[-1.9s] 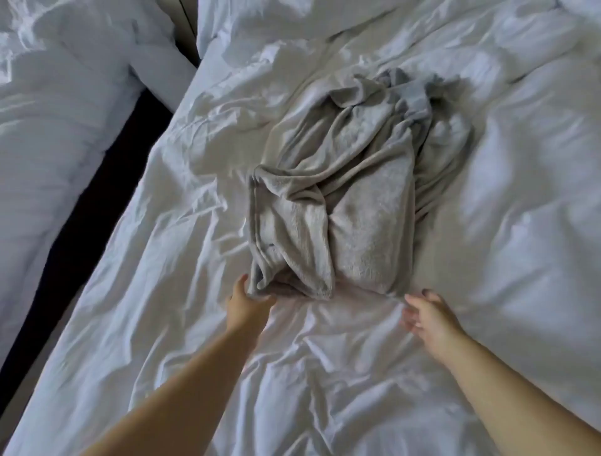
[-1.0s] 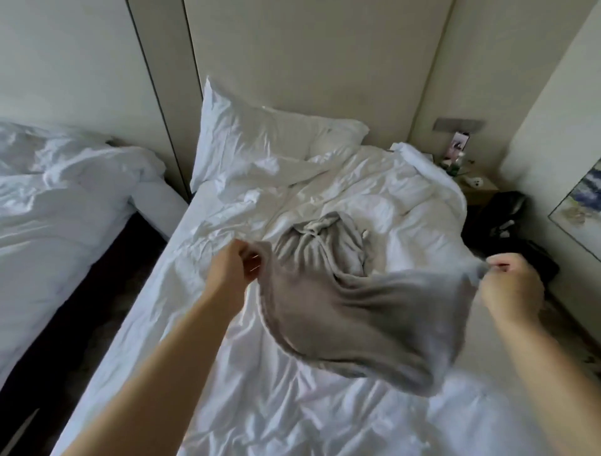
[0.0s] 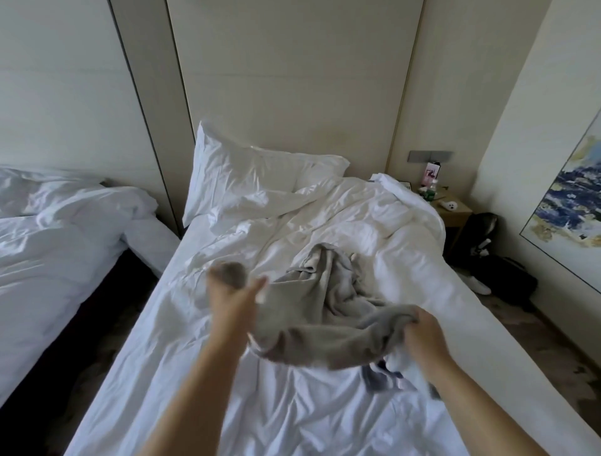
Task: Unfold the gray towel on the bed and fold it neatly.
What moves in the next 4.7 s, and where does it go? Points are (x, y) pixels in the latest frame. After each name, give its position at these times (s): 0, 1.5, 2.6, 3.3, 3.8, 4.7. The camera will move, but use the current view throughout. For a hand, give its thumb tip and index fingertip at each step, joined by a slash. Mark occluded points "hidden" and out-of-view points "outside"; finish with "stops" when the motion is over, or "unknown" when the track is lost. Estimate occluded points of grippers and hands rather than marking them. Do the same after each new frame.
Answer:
gray towel: (333, 320) (296, 346) (300, 366) (301, 353) (306, 357) (325, 385)
left hand: (264, 273)/(233, 262) (221, 272)/(222, 288) (307, 293)/(296, 307) (273, 289)/(261, 244) (241, 286)/(257, 277) (263, 363)/(262, 351)
right hand: (406, 326)/(396, 318) (420, 284)/(413, 285) (315, 310)/(314, 300) (329, 249)/(328, 258) (358, 343)/(364, 342) (371, 388)/(370, 387)

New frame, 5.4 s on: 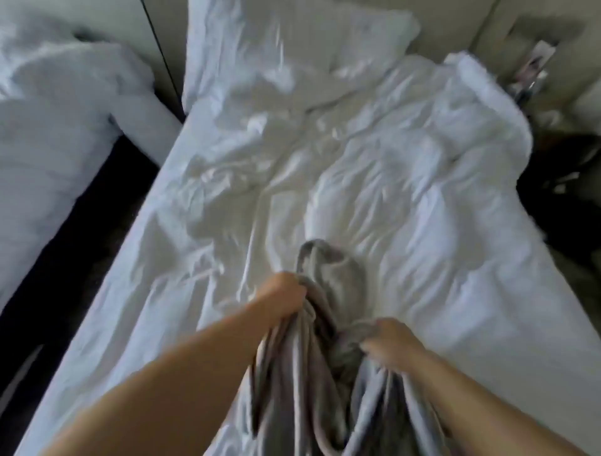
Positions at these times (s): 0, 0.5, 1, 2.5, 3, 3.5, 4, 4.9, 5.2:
gray towel: (338, 371) hidden (415, 18) (465, 394) (417, 337) (390, 392) outside (382, 259) outside
left hand: (298, 286)/(306, 292) outside outside (278, 363)/(276, 370) (370, 327)/(371, 279) unknown

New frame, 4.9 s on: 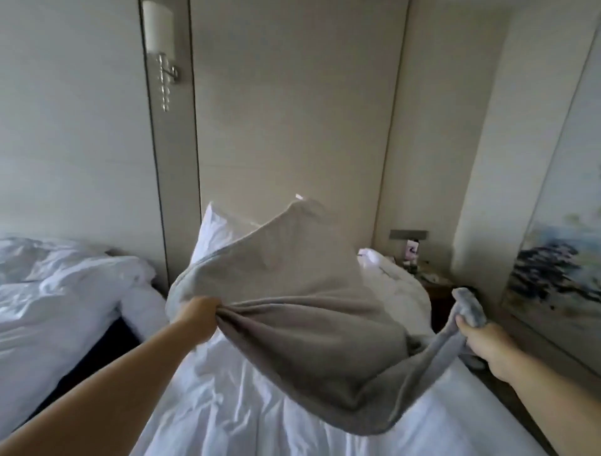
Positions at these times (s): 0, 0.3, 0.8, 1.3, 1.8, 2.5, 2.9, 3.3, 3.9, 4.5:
gray towel: (315, 310) outside outside outside outside outside outside outside outside outside
left hand: (214, 312)/(221, 319) outside outside outside outside outside outside outside outside outside
right hand: (454, 316)/(466, 335) outside outside outside outside outside outside outside outside outside

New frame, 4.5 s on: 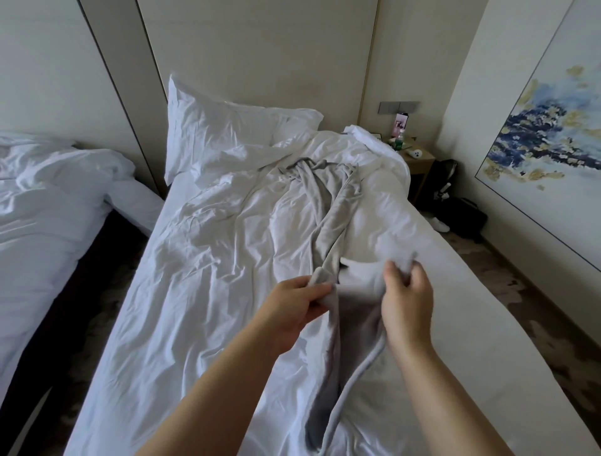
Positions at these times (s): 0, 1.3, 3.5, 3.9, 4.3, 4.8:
gray towel: (343, 296) (311, 273) (305, 319) (298, 255) (304, 203) (316, 102)
left hand: (330, 287)/(335, 286) (202, 242)/(198, 228) (263, 347)/(259, 360) (257, 268)/(251, 265) unknown
right hand: (387, 264)/(384, 262) (409, 315)/(405, 316) unknown

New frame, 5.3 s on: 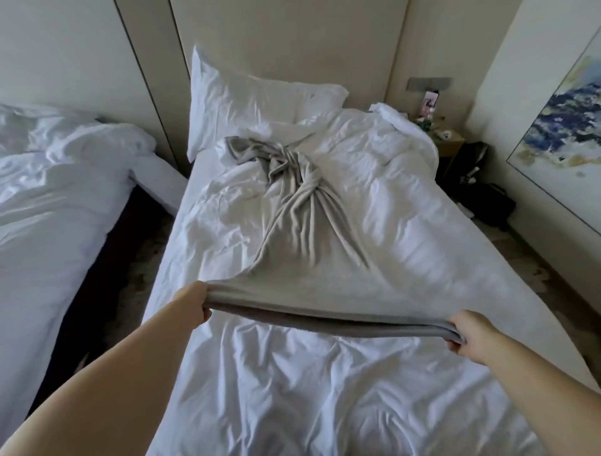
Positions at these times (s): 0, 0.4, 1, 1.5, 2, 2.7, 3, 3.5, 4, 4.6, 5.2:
gray towel: (315, 259) (307, 304) outside (303, 357) (302, 343) (302, 333) (309, 331) (322, 320) (321, 328) (313, 314) (315, 290)
left hand: (211, 289)/(206, 288) (192, 331)/(176, 339) outside outside (271, 374)/(265, 380) (261, 368)/(249, 380) (229, 367)/(224, 379) (217, 330)/(228, 342) (248, 384)/(240, 397) (267, 312)/(266, 312) (235, 286)/(236, 286)
right hand: (455, 330)/(446, 329) (481, 375)/(472, 378) outside outside (373, 381)/(377, 376) (364, 344)/(371, 350) (422, 335)/(425, 353) (432, 309)/(424, 307) (434, 351)/(434, 356) (371, 303)/(369, 307) (397, 265)/(397, 272)

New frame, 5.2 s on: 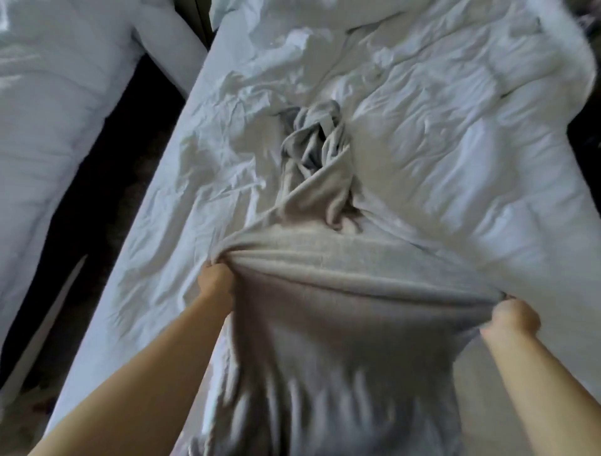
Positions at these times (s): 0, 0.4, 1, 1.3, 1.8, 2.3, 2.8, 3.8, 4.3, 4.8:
gray towel: (338, 301) (387, 255) (388, 306) (403, 254) (349, 307) (333, 342) (362, 338) (371, 356) (390, 350) (524, 391)
left hand: (223, 265)/(228, 260) (142, 104)/(168, 116) (205, 131)/(229, 168) (200, 78)/(193, 50) (211, 259)/(220, 262) (242, 311)/(232, 319) (358, 313)/(374, 302) (391, 300)/(374, 319) (407, 267)/(415, 277) (588, 236)/(577, 239)
right hand: (479, 300)/(473, 304) outside outside outside (506, 318)/(497, 327) (449, 387)/(454, 394) (372, 239)/(387, 240) (412, 303)/(424, 294) (436, 306)/(451, 310) outside

